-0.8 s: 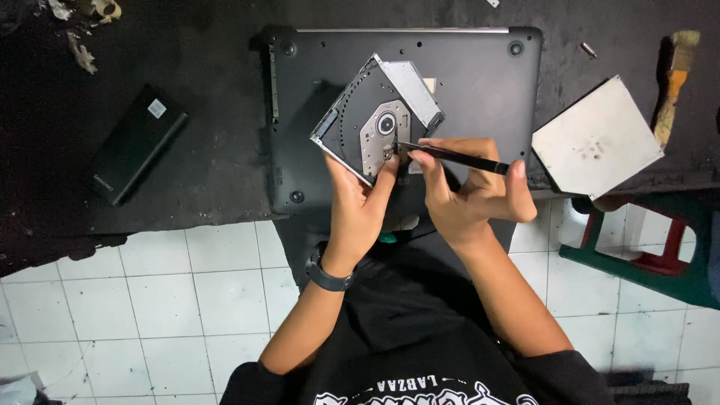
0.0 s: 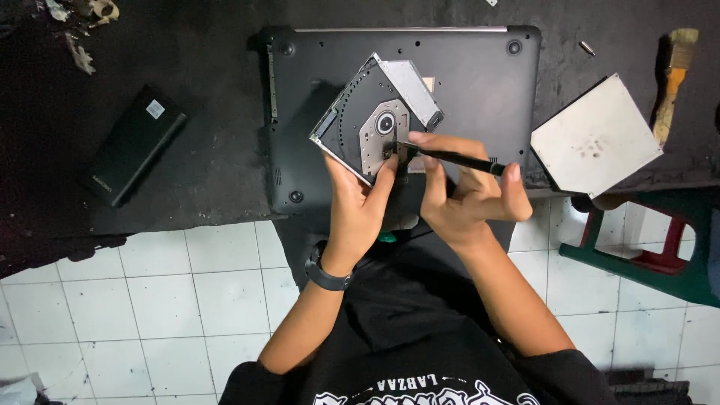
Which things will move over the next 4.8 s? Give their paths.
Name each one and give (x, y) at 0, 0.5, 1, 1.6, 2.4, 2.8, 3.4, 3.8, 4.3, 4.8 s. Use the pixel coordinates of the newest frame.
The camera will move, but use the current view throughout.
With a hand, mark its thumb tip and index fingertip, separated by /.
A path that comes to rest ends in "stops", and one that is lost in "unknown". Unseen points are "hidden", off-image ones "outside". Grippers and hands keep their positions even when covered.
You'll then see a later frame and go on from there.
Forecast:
black and silver optical drive: (377, 118) (377, 118) (377, 117) (377, 117) (395, 130) (402, 133) stops
black precision screwdriver: (453, 158) (458, 155) (463, 149) (455, 157) (461, 170) (465, 177) stops
left hand: (407, 163)/(340, 114) (409, 160)/(339, 113) (402, 161)/(334, 114) (407, 160)/(338, 113) (405, 171)/(378, 133) (406, 172)/(395, 145) (403, 174)/(394, 151) (402, 177)/(400, 154) (405, 175)/(386, 150) (404, 176)/(395, 155)
right hand: (427, 151)/(515, 166) (428, 150)/(527, 159) (452, 147)/(539, 150) (430, 160)/(522, 165) (467, 174)/(485, 170) (443, 192)/(478, 176) (449, 185)/(477, 179) (442, 186)/(469, 176) (436, 178)/(471, 179) (425, 187)/(467, 161)

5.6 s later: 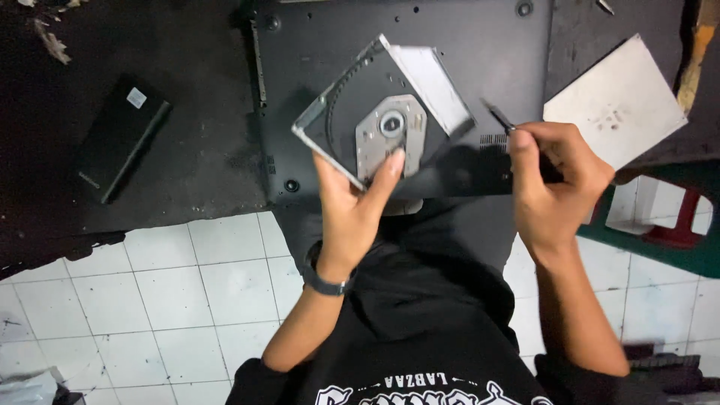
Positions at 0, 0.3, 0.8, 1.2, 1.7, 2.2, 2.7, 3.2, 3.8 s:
black and silver optical drive: (380, 113) (398, 185) (406, 206) (407, 206) (407, 204) (371, 151) (356, 135) (367, 141) (367, 146)
black precision screwdriver: (515, 133) (508, 128) (499, 127) (497, 128) (497, 130) (498, 132) (496, 131) stops
left hand: (398, 163)/(340, 108) (410, 234)/(347, 171) (424, 261)/(352, 188) (430, 267)/(362, 199) (423, 248)/(357, 192) (385, 197)/(318, 139) (373, 190)/(307, 124) (385, 195)/(317, 128) (384, 197)/(317, 134)
right hand: (522, 129)/(516, 142) (519, 126)/(511, 138) (512, 128)/(502, 135) (509, 130)/(501, 134) (510, 129)/(499, 138) (507, 130)/(499, 132) (505, 129)/(498, 136) (499, 126)/(491, 130) (499, 127)/(491, 131)

